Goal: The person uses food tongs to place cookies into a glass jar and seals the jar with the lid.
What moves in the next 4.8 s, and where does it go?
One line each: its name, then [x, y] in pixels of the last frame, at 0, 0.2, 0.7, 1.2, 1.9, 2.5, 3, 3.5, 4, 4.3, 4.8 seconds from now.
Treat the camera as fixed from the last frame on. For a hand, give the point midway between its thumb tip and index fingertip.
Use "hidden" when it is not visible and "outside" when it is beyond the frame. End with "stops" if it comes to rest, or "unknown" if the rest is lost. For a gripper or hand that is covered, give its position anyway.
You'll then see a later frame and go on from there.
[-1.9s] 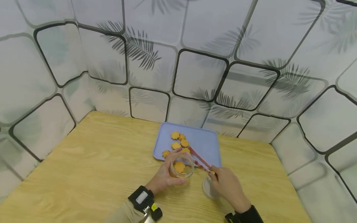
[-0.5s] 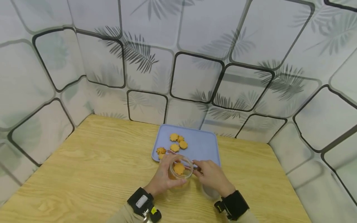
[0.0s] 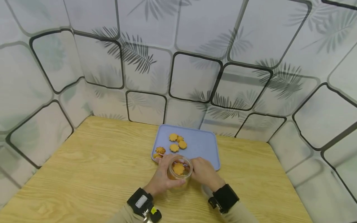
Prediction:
pink food tongs: [183, 164] [183, 164] [192, 164] [204, 161] [206, 173] [207, 171] [196, 157] [193, 155] [200, 158] [206, 161] [207, 175]
flower-shaped cookie: [158, 155] [158, 156] [167, 149] [183, 144] [182, 156] [178, 171] [178, 171] [178, 171] [178, 171] [178, 171] hidden
flower-shaped cookie: [174, 148] [174, 148] [174, 148] [174, 148] [174, 148] [174, 148] [174, 148] [175, 146] [179, 144] [181, 144] [178, 164]
right hand: [188, 168] [189, 169] [192, 165] [208, 165] [212, 178] [213, 175] [199, 158] [196, 158] [202, 163] [209, 169] [211, 180]

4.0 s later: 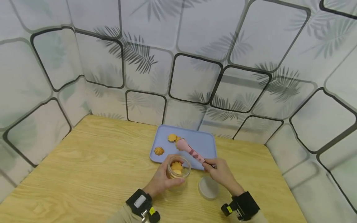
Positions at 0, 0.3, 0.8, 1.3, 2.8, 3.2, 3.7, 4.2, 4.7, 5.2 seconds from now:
pink food tongs: [199, 159] [205, 162] [206, 176] [209, 160] [203, 160] [211, 167] [205, 180] [205, 178] [201, 156] [190, 147]
flower-shaped cookie: [178, 145] [181, 145] [177, 165] [177, 168] hidden hidden hidden hidden hidden hidden
flower-shaped cookie: [182, 145] [182, 145] [182, 145] [182, 145] [181, 146] [187, 150] [177, 165] [176, 167] [177, 168] hidden
right hand: [201, 164] [208, 170] [210, 180] [213, 165] [206, 165] [214, 179] [209, 185] [209, 184] [206, 161] [194, 149]

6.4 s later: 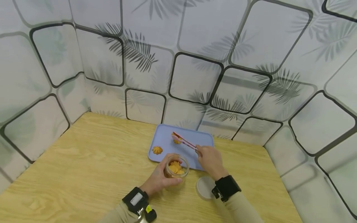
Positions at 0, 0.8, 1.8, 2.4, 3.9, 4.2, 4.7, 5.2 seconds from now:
pink food tongs: [191, 146] [203, 164] [203, 175] [202, 155] [194, 149] [188, 148] [186, 147] [193, 153]
flower-shaped cookie: [175, 136] [176, 148] [180, 163] stops
right hand: [195, 150] [206, 172] [211, 184] [206, 162] [197, 154] [192, 151] [189, 152] [197, 159]

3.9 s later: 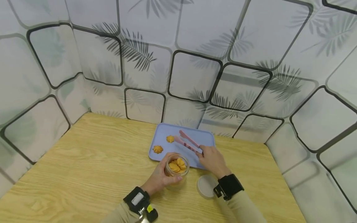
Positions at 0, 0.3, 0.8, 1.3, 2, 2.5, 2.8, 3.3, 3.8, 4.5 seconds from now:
pink food tongs: [194, 147] [188, 147] [186, 146] [193, 152] [201, 155] [207, 158] [206, 169] [206, 176] [208, 175] [189, 148]
small swirled cookie: [170, 139] [170, 139] [170, 138] [174, 143] [182, 147] [183, 148] [178, 158] [179, 162] [175, 164] hidden
right hand: [197, 153] [192, 150] [189, 150] [197, 158] [207, 160] [215, 165] [212, 174] [215, 184] [215, 184] [192, 152]

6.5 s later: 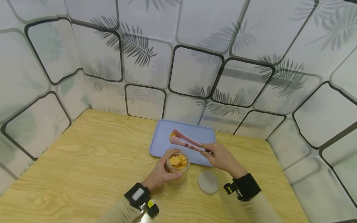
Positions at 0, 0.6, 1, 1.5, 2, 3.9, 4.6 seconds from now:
pink food tongs: [194, 146] [210, 162] [210, 172] [211, 174] [206, 170] [241, 165] [242, 170]
round white jar lid: [208, 181] [208, 181] [208, 181] [208, 181] [208, 181] [208, 181] [197, 158]
browned swirled cookie: [173, 135] [184, 148] [182, 159] [181, 161] [181, 161] hidden hidden
right hand: [199, 151] [217, 168] [218, 180] [219, 182] [213, 175] [232, 170] [194, 158]

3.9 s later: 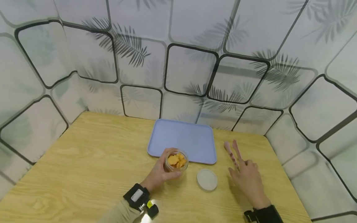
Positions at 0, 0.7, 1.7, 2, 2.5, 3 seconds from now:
round white jar lid: [207, 179] [194, 156] [175, 160] stops
right hand: [230, 167] [191, 156] [170, 162] [171, 161] [171, 158] [171, 156]

